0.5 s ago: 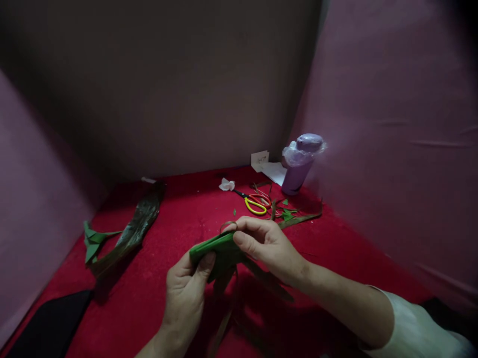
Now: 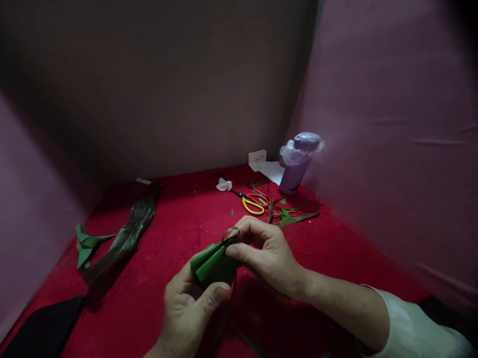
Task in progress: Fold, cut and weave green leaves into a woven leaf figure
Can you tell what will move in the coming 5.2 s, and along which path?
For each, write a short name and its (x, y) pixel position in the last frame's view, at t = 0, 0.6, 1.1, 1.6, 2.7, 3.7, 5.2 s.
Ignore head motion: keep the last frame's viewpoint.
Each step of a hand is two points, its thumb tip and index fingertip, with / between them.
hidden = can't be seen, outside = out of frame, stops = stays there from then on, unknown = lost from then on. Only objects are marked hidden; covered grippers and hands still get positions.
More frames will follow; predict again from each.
folded green leaf figure: (216, 263) (212, 263) (213, 264) (225, 270) (215, 267) (213, 268) (223, 276)
left hand: (225, 276)/(220, 253) (208, 264)/(210, 250) (211, 260)/(213, 247) (219, 267)/(226, 255) (212, 265)/(214, 255) (225, 267)/(220, 260) (231, 272)/(229, 265)
right hand: (226, 251)/(232, 245) (226, 253)/(230, 251) (224, 255)/(233, 254) (248, 264)/(231, 248) (233, 262)/(231, 244) (224, 259)/(226, 255) (243, 269)/(235, 258)

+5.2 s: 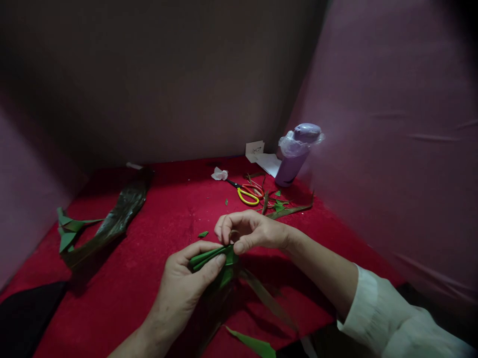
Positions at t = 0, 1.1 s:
folded green leaf figure: (217, 262) (205, 255)
left hand: (224, 258)/(222, 252) (210, 241)/(206, 232)
right hand: (237, 255)/(229, 244) (224, 221)/(221, 227)

